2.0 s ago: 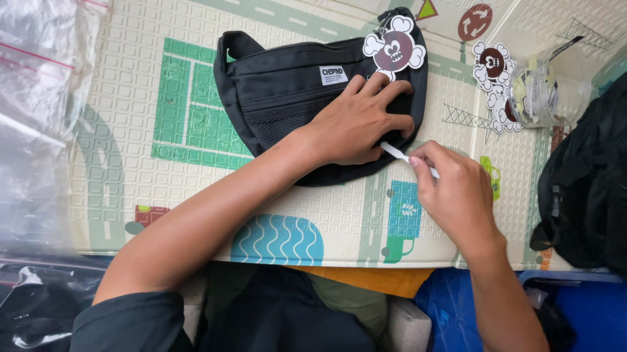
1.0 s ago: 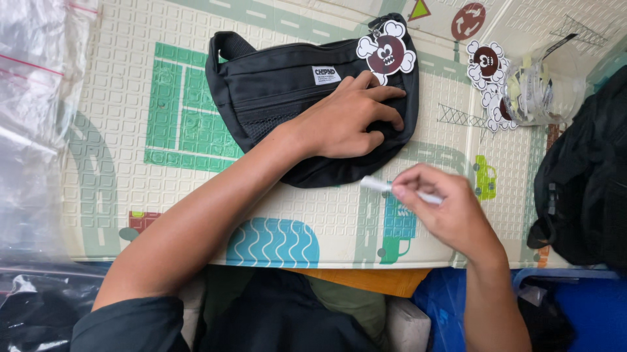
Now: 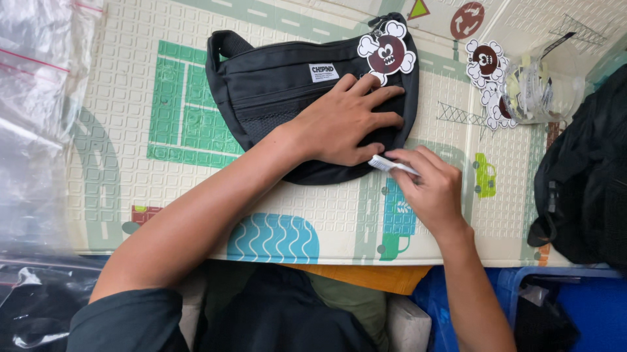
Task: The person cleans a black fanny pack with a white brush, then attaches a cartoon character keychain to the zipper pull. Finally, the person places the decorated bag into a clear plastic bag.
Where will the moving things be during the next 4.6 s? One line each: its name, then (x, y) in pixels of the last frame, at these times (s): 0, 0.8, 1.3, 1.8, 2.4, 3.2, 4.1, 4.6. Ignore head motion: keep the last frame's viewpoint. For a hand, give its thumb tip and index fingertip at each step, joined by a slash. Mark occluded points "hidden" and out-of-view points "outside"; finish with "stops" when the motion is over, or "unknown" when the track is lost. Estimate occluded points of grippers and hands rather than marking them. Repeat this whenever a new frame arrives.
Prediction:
black fanny pack with skull tag: (313, 106) (317, 112) (315, 111) (317, 113) (321, 118) (320, 114) (323, 114) (317, 111)
white toothbrush: (398, 167) (426, 168) (431, 137) (429, 126) (375, 241) (362, 225) (398, 214) (378, 195)
left hand: (379, 162)/(394, 137) (358, 183)/(401, 139) (361, 190)/(404, 116) (362, 196)/(405, 114) (371, 162)/(388, 141) (385, 138)/(390, 146) (398, 175)/(379, 154) (391, 143)/(381, 152)
right hand: (389, 171)/(388, 172) (437, 158)/(441, 164) (427, 132)/(438, 138) (405, 179)/(402, 184) (399, 199)/(397, 199) (385, 178)/(384, 181) (406, 206)/(404, 211) (408, 167)/(415, 171)

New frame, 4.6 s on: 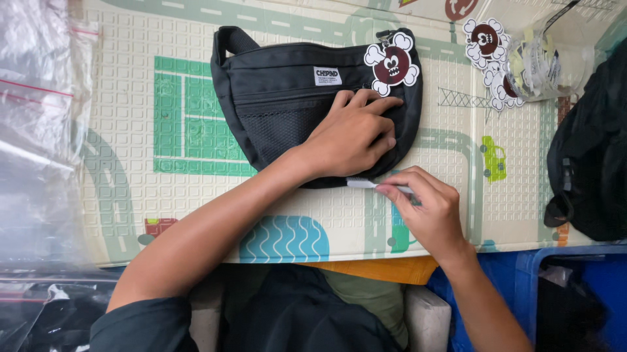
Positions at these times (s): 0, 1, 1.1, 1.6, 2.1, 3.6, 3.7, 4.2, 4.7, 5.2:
black fanny pack with skull tag: (316, 108) (320, 109) (323, 106) (318, 107) (298, 103) (342, 122) (343, 127) (356, 120) stops
white toothbrush: (384, 187) (397, 181) (423, 155) (460, 154) (455, 131) (473, 148) stops
left hand: (394, 133)/(385, 142) (395, 113)/(381, 132) (396, 115)/(382, 132) (387, 140)/(406, 115) (395, 169)/(405, 126) outside (75, 69)/(47, 39) (346, 83)/(314, 75) (355, 94)/(335, 61) (336, 65)/(337, 51)
right hand: (413, 155)/(421, 159) (422, 154)/(421, 159) (370, 184)/(368, 182) (438, 153)/(436, 157) (465, 144)/(466, 143) (270, 123)/(267, 78) (280, 108)/(276, 80) (359, 46)/(362, 73) (349, 59)/(357, 64) (347, 54)/(339, 69)

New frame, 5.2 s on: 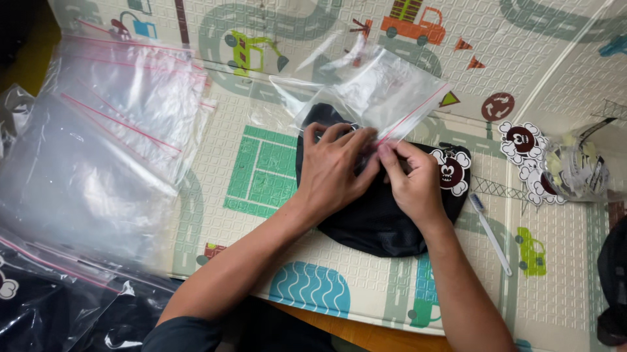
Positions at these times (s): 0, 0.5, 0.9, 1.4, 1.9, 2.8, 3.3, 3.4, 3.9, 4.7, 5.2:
black fanny pack with skull tag: (380, 191) (380, 191) (380, 191) (380, 191) (380, 191) (395, 216) (391, 211) (387, 211) (375, 196) (337, 165) (328, 150)
clear zip plastic bag: (362, 93) (371, 103) (369, 103) (360, 95) (334, 91) (267, 95) (277, 105) (281, 109) (281, 127) (262, 125) (236, 108)
left hand: (368, 151)/(370, 140) (369, 149)/(374, 147) (373, 161)/(373, 133) (374, 152)/(364, 137) (269, 89)/(286, 60) (299, 129)/(306, 112) (309, 160)/(338, 138) (310, 175)/(338, 156) (312, 203)/(346, 167) (301, 185)/(331, 105) (280, 174)/(307, 81)
right hand: (380, 142)/(372, 152) (379, 146)/(374, 148) (380, 141)/(376, 146) (373, 150)/(369, 156) (382, 144)/(393, 115) (400, 178)/(402, 183) (389, 165)/(387, 168) (388, 162)/(385, 161) (373, 162)/(384, 141) (423, 158)/(416, 139) (397, 158)/(390, 143)

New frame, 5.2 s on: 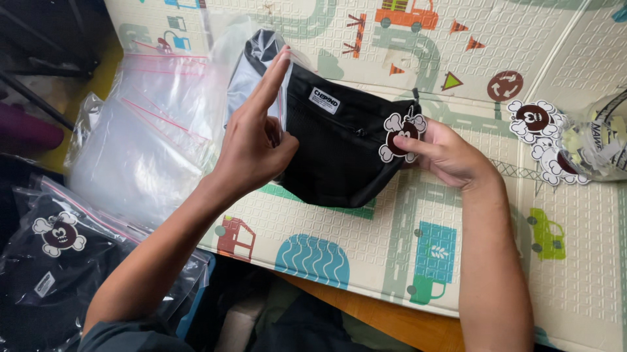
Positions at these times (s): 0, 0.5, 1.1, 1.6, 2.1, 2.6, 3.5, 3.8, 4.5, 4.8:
black fanny pack with skull tag: (331, 132) (307, 138) (351, 134) (364, 129) (348, 128) stops
clear zip plastic bag: (250, 93) (279, 122) (338, 131) (358, 131) (346, 135) stops
black logo sticker: hidden hidden hidden hidden hidden hidden outside (602, 121) (600, 138) (621, 129)
clear plastic jar of stickers: (598, 142) (598, 142) (598, 142) (598, 142) (598, 142) outside (608, 122) (610, 121) (609, 123) (603, 127)
left hand: (280, 145)/(297, 61) (333, 164)/(361, 94) (420, 196)/(449, 136) (417, 158)/(421, 111) (414, 158)/(417, 118) stops
right hand: (395, 138)/(390, 126) (350, 154)/(354, 134) (399, 113)/(393, 108) (477, 114)/(476, 109) outside (584, 133)/(581, 119) outside (603, 127)/(595, 130) (589, 140)/(592, 139) (613, 137)/(620, 132)

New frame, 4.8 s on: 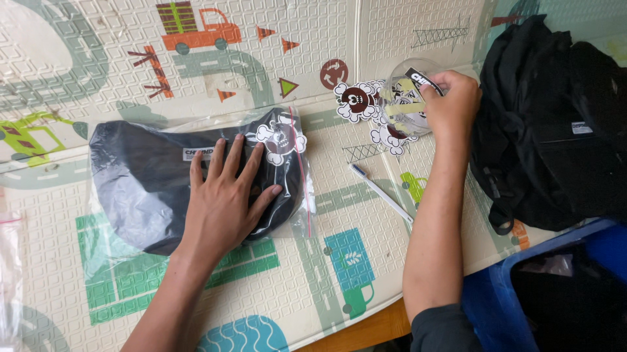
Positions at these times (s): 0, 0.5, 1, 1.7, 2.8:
black logo sticker: (423, 81) (412, 96) (407, 96) (412, 101) (405, 104)
right hand: (421, 90)/(424, 83) (403, 101)/(409, 90) (399, 105)/(403, 95) (399, 112)/(402, 99) (402, 113)/(402, 99)

